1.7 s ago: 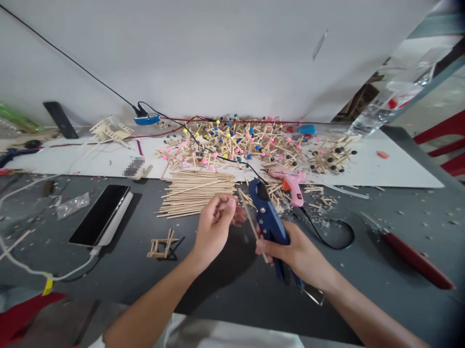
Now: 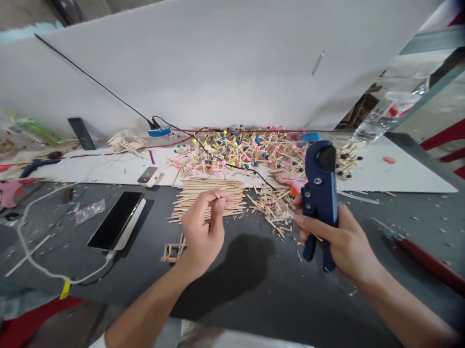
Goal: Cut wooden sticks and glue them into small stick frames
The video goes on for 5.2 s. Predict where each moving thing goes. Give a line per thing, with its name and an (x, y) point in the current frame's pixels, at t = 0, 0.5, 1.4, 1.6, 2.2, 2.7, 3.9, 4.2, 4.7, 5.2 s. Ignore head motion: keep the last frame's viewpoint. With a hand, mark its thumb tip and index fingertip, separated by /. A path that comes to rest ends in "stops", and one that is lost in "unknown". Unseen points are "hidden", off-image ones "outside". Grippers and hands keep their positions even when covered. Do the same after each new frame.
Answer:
blue ratchet cutter: (320, 196) (300, 198) (327, 185) (326, 185) (286, 215) (313, 199) (304, 201) (321, 188) stops
long wooden stick: (300, 214) (281, 221) (278, 210) (277, 216) (270, 232) (269, 221) (272, 234) (277, 219) stops
short wooden stick piece: (220, 197) (249, 213) (238, 203) (246, 208) (264, 239) hidden (260, 223) (257, 223) (259, 226) (260, 230)
left hand: (221, 203)/(228, 202) (251, 214)/(248, 231) (240, 204)/(245, 214) (247, 207)/(245, 219) (266, 231)/(261, 244) (243, 214)/(251, 204) (260, 224)/(263, 232) (257, 220)/(254, 233) (260, 224)/(259, 238) (260, 228)/(264, 242)
right hand: (293, 216)/(295, 206) (299, 203)/(283, 204) (300, 197)/(306, 192) (300, 200)/(304, 193) (269, 229)/(270, 232) (287, 212)/(292, 215) (281, 220)/(284, 214) (291, 201)/(298, 199) (293, 201)/(299, 198) (292, 205)/(297, 200)

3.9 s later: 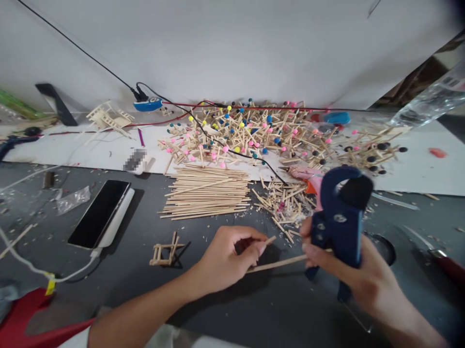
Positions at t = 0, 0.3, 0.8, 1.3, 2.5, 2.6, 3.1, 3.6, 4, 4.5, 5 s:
blue ratchet cutter: (339, 222) (367, 205) (374, 207) (366, 207) (375, 209) (368, 209) (367, 211) (361, 210) (342, 209) (320, 214) (308, 223)
long wooden stick: (285, 262) (292, 239) (293, 240) (292, 242) (291, 240) (291, 239) (293, 235) (291, 234) (283, 220) (271, 209) (267, 216)
short wooden stick piece: (268, 242) (264, 241) (267, 244) (267, 248) (267, 250) (267, 249) (268, 248) (267, 247) (260, 234) (249, 225) (250, 226)
left hand: (269, 245)/(271, 252) (265, 239)/(259, 253) (269, 246)/(265, 259) (268, 250)/(270, 263) (269, 253)/(271, 266) (270, 252)/(271, 265) (272, 253)/(273, 267) (273, 254)/(270, 265) (265, 239)/(260, 251) (252, 232)/(249, 247) (250, 234)/(249, 249)
right hand: (300, 247)/(302, 233) (317, 218)/(324, 210) (320, 219)/(326, 212) (316, 223)/(322, 213) (315, 218)/(326, 210) (313, 220)/(322, 210) (310, 221)/(316, 215) (309, 221)/(316, 217) (308, 219)/(311, 210) (297, 228)/(302, 223) (291, 237)/(296, 233)

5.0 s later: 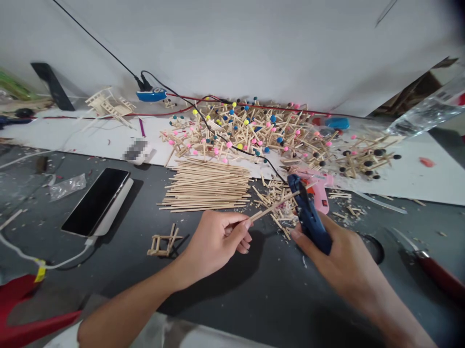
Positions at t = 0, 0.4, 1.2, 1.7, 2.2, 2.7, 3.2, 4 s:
blue ratchet cutter: (310, 217) (283, 242) (276, 239) (278, 234) (275, 239) stops
short wooden stick piece: (255, 217) (256, 222) (254, 223) (249, 236) (244, 250) stops
left hand: (256, 224)/(253, 239) (253, 227)/(250, 246) (252, 229)/(247, 247) (236, 224)/(233, 238) (247, 228)/(251, 234) (250, 225)/(251, 235) (253, 222)/(253, 230) (252, 224)/(255, 228)
right hand: (293, 229)/(298, 227) (274, 254)/(274, 245) (270, 250)/(273, 249) (271, 244)/(275, 248) (269, 250)/(269, 250) (269, 252)/(268, 249) (270, 258)/(271, 260) (268, 253)/(269, 257)

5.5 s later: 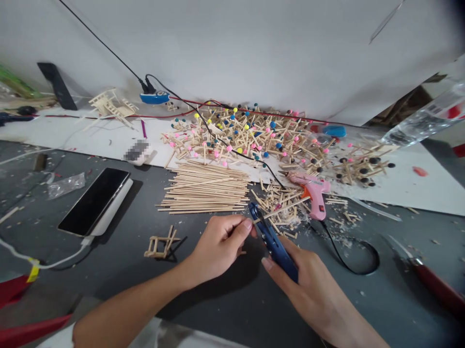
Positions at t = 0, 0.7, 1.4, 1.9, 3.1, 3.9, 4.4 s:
left hand: (252, 220)/(252, 240) (253, 228)/(250, 240) (253, 226)/(247, 244) (252, 222)/(248, 239) (253, 228)/(249, 244) stops
right hand: (265, 257)/(262, 248) (265, 257)/(264, 254) (265, 255)/(266, 259) (264, 263)/(267, 265) (267, 256)/(265, 256) (263, 265)/(268, 268) (265, 259)/(263, 255)

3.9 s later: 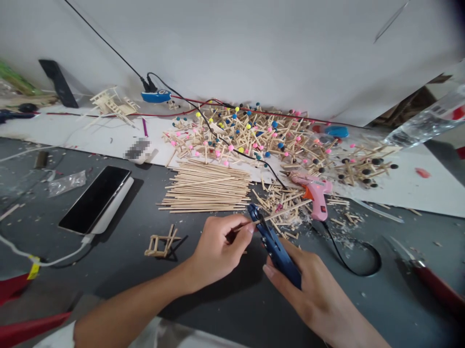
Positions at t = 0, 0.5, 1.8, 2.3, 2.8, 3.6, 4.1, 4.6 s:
blue ratchet cutter: (275, 247) (275, 247) (274, 245) (273, 246) (274, 248) (271, 244) (275, 237) (305, 225)
short wooden stick piece: hidden hidden hidden hidden hidden hidden (241, 227) (244, 243)
left hand: (255, 228)/(250, 242) (254, 230)/(252, 243) (254, 231)/(252, 243) (251, 220)/(252, 240) (252, 227)/(251, 238) (253, 227)/(246, 246) (250, 226)/(240, 244) (248, 238)/(245, 240)
right hand: (265, 265)/(269, 268) (266, 259)/(264, 255) (265, 258)/(267, 259) (263, 265)/(267, 267) (264, 269)/(269, 271) (264, 256)/(264, 257) (265, 250)/(268, 252) (286, 232)/(289, 235)

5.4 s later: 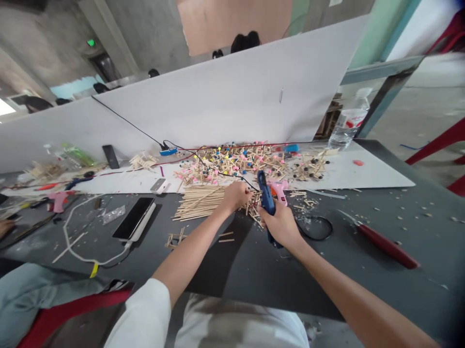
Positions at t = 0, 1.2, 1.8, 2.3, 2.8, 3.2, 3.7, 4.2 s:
blue ratchet cutter: (267, 201) (268, 199) (273, 196) (277, 194) (271, 196) (262, 195) (270, 197) (271, 195)
long wooden stick: hidden (251, 211) (250, 213) (249, 215) (243, 215) (238, 215) (241, 213) (241, 213)
short wooden stick piece: (227, 234) hidden hidden hidden (220, 210) (220, 209) (230, 214) (231, 213)
left hand: (251, 192)/(246, 197) (250, 210)/(245, 226) (229, 232)/(229, 228) (225, 221)/(226, 222) (227, 211)/(231, 213) (226, 208)/(228, 220) (232, 213)/(233, 227) (231, 210)/(236, 226)

